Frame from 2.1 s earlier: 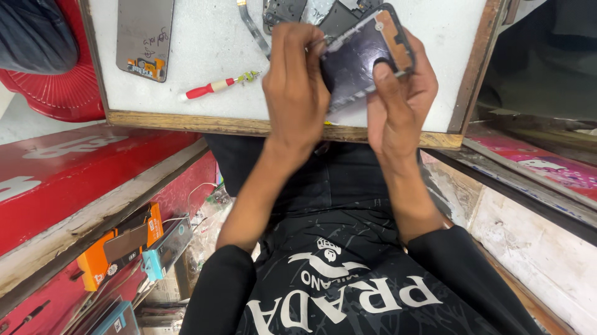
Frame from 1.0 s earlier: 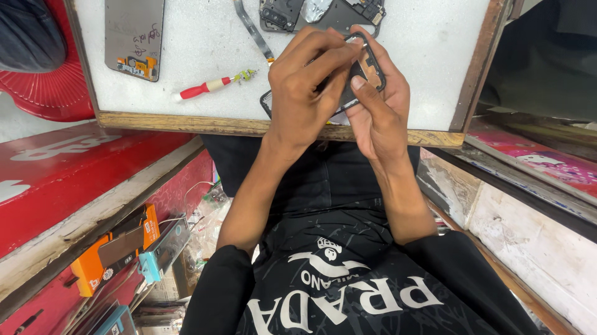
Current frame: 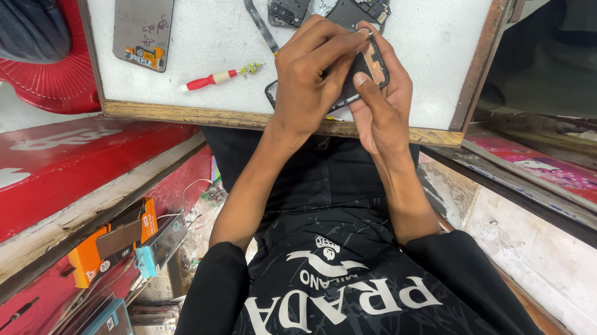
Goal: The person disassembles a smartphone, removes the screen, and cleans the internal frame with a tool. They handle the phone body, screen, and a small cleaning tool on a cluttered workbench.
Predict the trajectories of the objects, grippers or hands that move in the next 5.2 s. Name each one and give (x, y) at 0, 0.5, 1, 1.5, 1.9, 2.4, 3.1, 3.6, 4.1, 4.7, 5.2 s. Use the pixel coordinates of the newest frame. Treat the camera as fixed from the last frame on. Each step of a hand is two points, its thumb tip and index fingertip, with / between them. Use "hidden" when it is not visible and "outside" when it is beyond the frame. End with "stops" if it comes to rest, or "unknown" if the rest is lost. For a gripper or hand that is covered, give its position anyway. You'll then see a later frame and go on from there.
small flat metal scraper blade: (367, 33) hidden hidden hidden hidden hidden hidden hidden hidden (361, 33) (372, 45)
left hand: (358, 48)/(366, 33) (359, 46)/(362, 30) (359, 44)/(364, 29) (361, 52)/(371, 40) (362, 49)/(371, 37) (367, 41)/(372, 28) (368, 48)/(374, 35) (368, 41)/(368, 30) (368, 53)/(363, 33) (354, 38)/(357, 20) (367, 44)/(370, 36)
right hand: (356, 78)/(363, 25) (354, 79)/(364, 28) (354, 77)/(366, 27) (356, 81)/(367, 28) (357, 81)/(368, 27) (356, 80)/(369, 29) (358, 83)/(370, 30) (356, 81)/(373, 31) (356, 82)/(372, 34) (361, 83)/(376, 33) (370, 58)/(374, 48)

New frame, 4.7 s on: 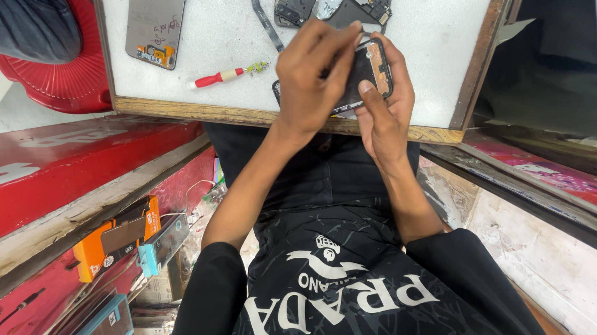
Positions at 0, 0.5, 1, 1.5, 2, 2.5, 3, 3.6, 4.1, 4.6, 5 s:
black smartphone frame with copper strip: (334, 81) (334, 88) (336, 89) (327, 95) (312, 80) (311, 78) (310, 79) stops
small flat metal scraper blade: (360, 37) (371, 49) (366, 50) (367, 63) (366, 64) (367, 65) (362, 63) hidden hidden hidden hidden
left hand: (353, 43)/(356, 25) (366, 49)/(368, 41) (361, 45)/(365, 39) (359, 64)/(357, 56) (354, 78)/(359, 64) (355, 81)/(362, 68) (360, 79)/(359, 68) (355, 75)/(353, 64) (359, 78)/(360, 68) (358, 76)/(356, 67) (355, 76)/(352, 67)
right hand: (361, 86)/(375, 39) (369, 62)/(373, 53) (440, 46)/(403, 54) (373, 87)/(369, 58) (362, 84)/(358, 55) (360, 83)/(355, 54) (360, 85)/(354, 57) stops

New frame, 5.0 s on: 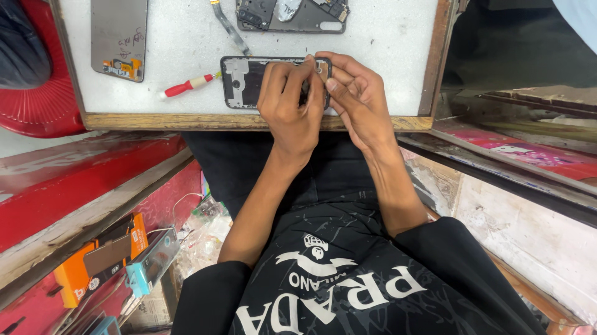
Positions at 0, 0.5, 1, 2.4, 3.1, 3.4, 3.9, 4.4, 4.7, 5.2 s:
left hand: (319, 72)/(314, 64) (310, 74)/(308, 64) (300, 68)/(297, 54) (298, 69)/(296, 60) (289, 64)/(287, 55) (278, 65)/(277, 55) (280, 67)/(279, 57) (290, 68)/(287, 57) (290, 67)/(288, 56) (269, 63)/(267, 52)

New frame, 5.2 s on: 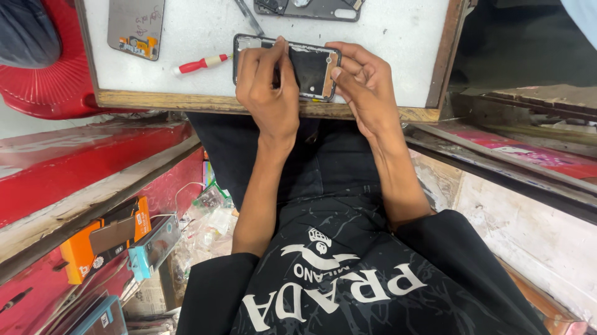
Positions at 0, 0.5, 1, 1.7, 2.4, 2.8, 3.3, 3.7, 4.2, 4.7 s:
black smartphone frame with copper strip: (286, 68) (286, 69) (301, 75) (324, 92) (318, 112) (324, 119) (323, 121) (321, 118) (310, 88) (307, 84)
small flat metal scraper blade: hidden hidden (236, 49) (240, 22) (293, 49) (328, 67) (321, 66) (320, 63) hidden hidden
left hand: (284, 46)/(284, 34) (267, 45)/(266, 37) (238, 50)/(230, 39) (248, 13)/(246, 13) (311, 78)/(312, 59) (323, 87)/(322, 67) (322, 87)/(318, 72) (319, 83)/(315, 68) (304, 43)/(301, 28) (297, 48)/(300, 30)
right hand: (331, 69)/(326, 46) (331, 70)/(326, 46) (354, 55)/(341, 40) (395, 59)/(344, 60) (347, 143)/(334, 57) (350, 151)/(338, 64) (352, 151)/(333, 63) (351, 148)/(332, 65) (330, 113)/(314, 35) (330, 106)/(312, 36)

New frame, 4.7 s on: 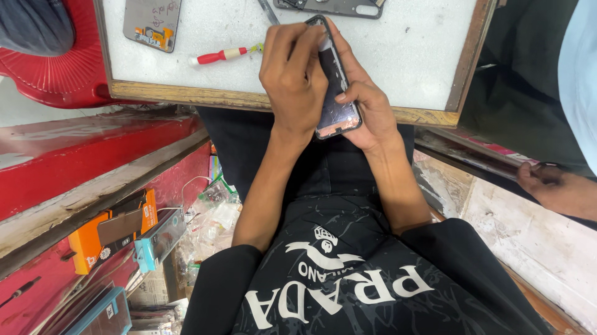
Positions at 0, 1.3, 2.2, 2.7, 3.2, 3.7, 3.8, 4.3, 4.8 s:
left hand: (314, 41)/(320, 21) (327, 72)/(336, 52) (334, 86)/(340, 65) (335, 100)/(346, 76) (347, 112)/(356, 90) (352, 123)/(360, 101) (349, 119)/(356, 96) (347, 110)/(356, 90) (343, 112)/(353, 90)
right hand: (345, 102)/(329, 29) (355, 55)/(333, 22) (368, 40)/(329, 18) (362, 41)/(328, 19) (362, 47)/(331, 18) (359, 51)/(340, 13) (359, 49)/(338, 12) (357, 54)/(340, 13) (356, 51)/(337, 8)

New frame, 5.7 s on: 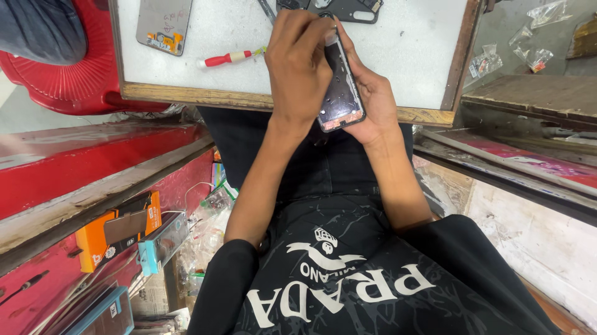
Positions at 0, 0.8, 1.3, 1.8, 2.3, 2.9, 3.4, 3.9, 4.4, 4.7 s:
black smartphone frame with copper strip: (327, 73) (325, 75) (325, 74) (330, 76) (334, 74) (330, 71) (322, 83) (320, 82) (327, 69) (329, 76)
small flat metal scraper blade: hidden hidden (341, 61) (329, 56) (308, 56) (263, 24) outside stops
metal tweezers: hidden hidden hidden hidden hidden hidden hidden hidden outside (281, 28)
left hand: (316, 42)/(327, 21) (330, 63)/(341, 44) (335, 68)/(338, 55) (330, 65)/(330, 48) (308, 62)/(305, 51) outside outside unknown
right hand: (352, 53)/(336, 21) (353, 56)/(339, 22) (354, 62)/(339, 27) (333, 59)/(336, 57) (353, 48)/(349, 68) (364, 52)/(344, 67) (366, 37)/(335, 41) (349, 47)/(335, 30) (350, 46)/(328, 14) (333, 83)/(321, 33)

